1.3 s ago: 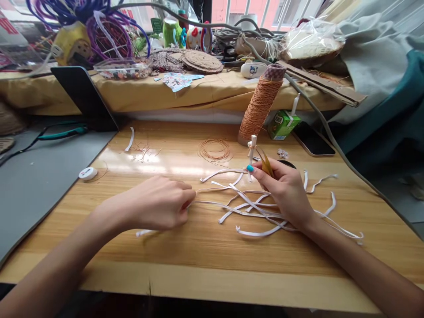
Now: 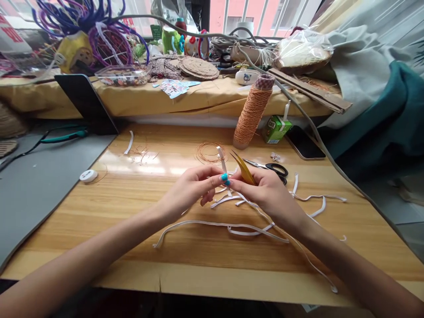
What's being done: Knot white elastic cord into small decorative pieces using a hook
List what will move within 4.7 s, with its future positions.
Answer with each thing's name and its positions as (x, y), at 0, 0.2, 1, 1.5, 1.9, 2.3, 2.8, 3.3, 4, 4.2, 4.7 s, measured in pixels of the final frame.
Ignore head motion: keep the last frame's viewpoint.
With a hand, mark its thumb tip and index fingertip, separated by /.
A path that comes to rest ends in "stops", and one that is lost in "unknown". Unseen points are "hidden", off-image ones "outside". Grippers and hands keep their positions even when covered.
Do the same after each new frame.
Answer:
yellow tweezers: (247, 176) (237, 184) (227, 189) (226, 190) (226, 192) (230, 189) (227, 196) (225, 198) (227, 199) (229, 202) (226, 194)
short knotted white cord piece: (222, 161) (219, 171) (203, 167) (206, 168) (207, 170) (211, 169) (211, 173) (213, 175) (215, 181) (217, 187) (218, 187)
left hand: (229, 177)/(229, 183) (222, 179)/(219, 182) (208, 183)/(214, 179) (208, 184)/(215, 181) (209, 187)/(216, 183) (212, 177)/(197, 179) (216, 186)/(213, 197) (215, 187)/(215, 200) (216, 198)/(212, 202) (216, 199)/(213, 205) (215, 196)/(214, 206)
right hand: (227, 181)/(229, 190) (219, 187)/(221, 194) (234, 195)/(227, 189) (235, 193)/(228, 188) (234, 195)/(228, 188) (239, 193)/(233, 191) (233, 196)/(231, 194) (233, 193)/(231, 199) (235, 195)/(237, 205) (237, 199)/(239, 210) (230, 192)/(230, 192)

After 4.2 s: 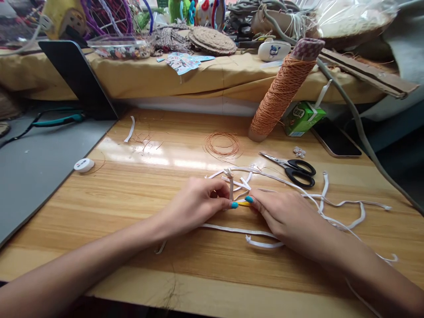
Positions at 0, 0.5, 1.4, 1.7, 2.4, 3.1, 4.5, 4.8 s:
yellow tweezers: (245, 204) (244, 196) (244, 192) (241, 194) (233, 205) (237, 197) (227, 192) (229, 188)
short knotted white cord piece: (231, 185) (235, 187) (226, 179) (223, 183) (219, 188) (219, 185) (216, 182) (216, 181)
left hand: (231, 201)/(227, 207) (231, 198)/(230, 209) (222, 164)/(220, 164) (220, 162)/(221, 169) (216, 168)/(219, 174) (216, 165)/(219, 170) stops
right hand: (255, 201)/(257, 214) (251, 194)/(248, 193) (262, 192)/(249, 191) (257, 196)/(245, 194) (246, 207)/(240, 206) (247, 196)/(239, 198) (246, 199)/(231, 191) (247, 191)/(231, 181)

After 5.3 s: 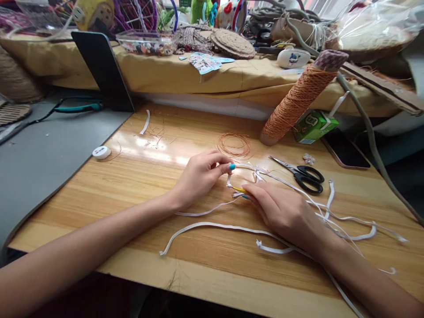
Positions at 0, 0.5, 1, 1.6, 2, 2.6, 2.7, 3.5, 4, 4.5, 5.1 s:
yellow tweezers: (242, 191) (241, 184) (240, 184) (246, 183) (241, 183) (243, 183) (245, 184) (239, 184) (249, 180) (255, 179) (286, 188)
short knotted white cord piece: (229, 178) (229, 176) (227, 177) (229, 179) (229, 180) (229, 180) (230, 180) (230, 182) (236, 179) (228, 170) (251, 189)
left hand: (232, 165)/(233, 172) (230, 164)/(233, 168) (231, 165)/(233, 172) (233, 168)/(238, 172) (235, 169)/(240, 169) (234, 170)/(240, 172) (234, 170)/(240, 172) (235, 173)/(241, 175) (235, 169)/(237, 169) (229, 168)/(231, 170) (248, 186)/(245, 181)
right hand: (249, 198)/(243, 189) (254, 186)/(247, 183) (248, 192)/(242, 184) (250, 189)/(246, 180) (254, 189)/(244, 182) (254, 187)/(242, 176) (253, 189)/(242, 176) (249, 192)/(242, 185) (254, 184)/(256, 187) (263, 185)/(265, 190) (258, 182)/(252, 190)

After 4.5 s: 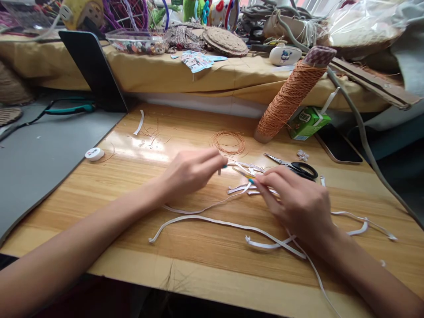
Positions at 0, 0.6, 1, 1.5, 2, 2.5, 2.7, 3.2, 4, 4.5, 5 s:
yellow tweezers: (250, 177) (279, 184) (286, 179) (269, 183) (291, 190) (339, 182) (327, 180) (313, 188) (293, 199) (296, 203) (300, 216)
short knotted white cord piece: (222, 168) (244, 186) (246, 179) (228, 182) (233, 194) (240, 200) (240, 198) (240, 197) (242, 197) (243, 196) (243, 190)
left hand: (223, 166)/(225, 168) (242, 183)/(238, 179) (238, 182)/(240, 183) (220, 174)/(225, 181) (229, 187)/(236, 189) (234, 191)/(240, 195) (238, 192)/(237, 186) (231, 189)/(235, 189) (231, 189)/(235, 192) (234, 191)/(236, 192) (234, 188)/(237, 187)
right hand: (257, 182)/(259, 187) (251, 180)/(246, 187) (258, 172)/(250, 175) (259, 184)/(261, 192) (279, 169)/(266, 152) (290, 155)/(287, 162) (291, 153)/(267, 168) (257, 178)/(253, 186) (247, 184)/(243, 184) (247, 185)/(247, 181) (253, 185)/(249, 182)

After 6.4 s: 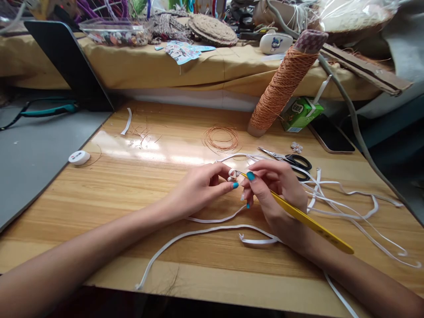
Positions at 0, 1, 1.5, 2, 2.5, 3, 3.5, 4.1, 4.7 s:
yellow tweezers: (295, 212) (302, 215) (302, 225) (295, 232) (280, 234) (276, 236) (295, 213) (299, 223) (290, 226)
short knotted white cord piece: (233, 175) (231, 177) (230, 177) (231, 177) (227, 178) (227, 178) (225, 171) (229, 174) (228, 177)
left hand: (235, 184)/(235, 183) (227, 185)/(228, 189) (225, 184)/(226, 189) (231, 184)/(234, 198) (229, 185)/(232, 197) (229, 185)/(232, 196) (233, 179)/(240, 183) (234, 183)/(237, 191) (233, 185)/(232, 195)
right hand: (250, 178)/(251, 170) (246, 189)/(251, 187) (248, 190)/(250, 191) (243, 189)/(242, 204) (239, 194)/(240, 203) (236, 195)/(234, 204) (250, 177)/(245, 168) (245, 189)/(246, 177) (240, 193)/(241, 198)

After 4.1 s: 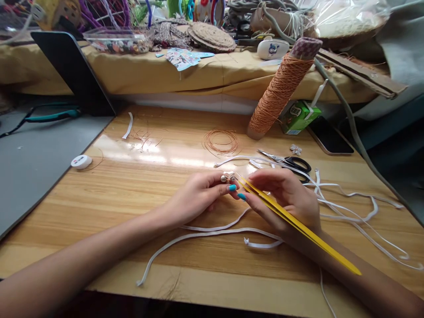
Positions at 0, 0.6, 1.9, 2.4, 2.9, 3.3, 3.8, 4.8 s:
yellow tweezers: (298, 226) (289, 229) (285, 237) (298, 229) (289, 228) (286, 228) (326, 195) (292, 194)
short knotted white cord piece: (229, 177) (228, 180) (226, 180) (228, 179) (228, 180) (227, 180) (231, 182) (224, 193)
left hand: (234, 186)/(237, 194) (233, 187)/(232, 198) (232, 186)/(235, 196) (233, 187)/(235, 197) (233, 187)/(233, 197) (232, 187)/(233, 196) (230, 185)/(231, 183) (218, 187)/(226, 189)
right hand: (244, 192)/(246, 180) (240, 196)/(241, 201) (238, 199)/(239, 207) (245, 196)/(249, 194) (241, 196)/(242, 204) (242, 196)/(242, 201) (265, 175)/(254, 196) (245, 185)/(245, 182)

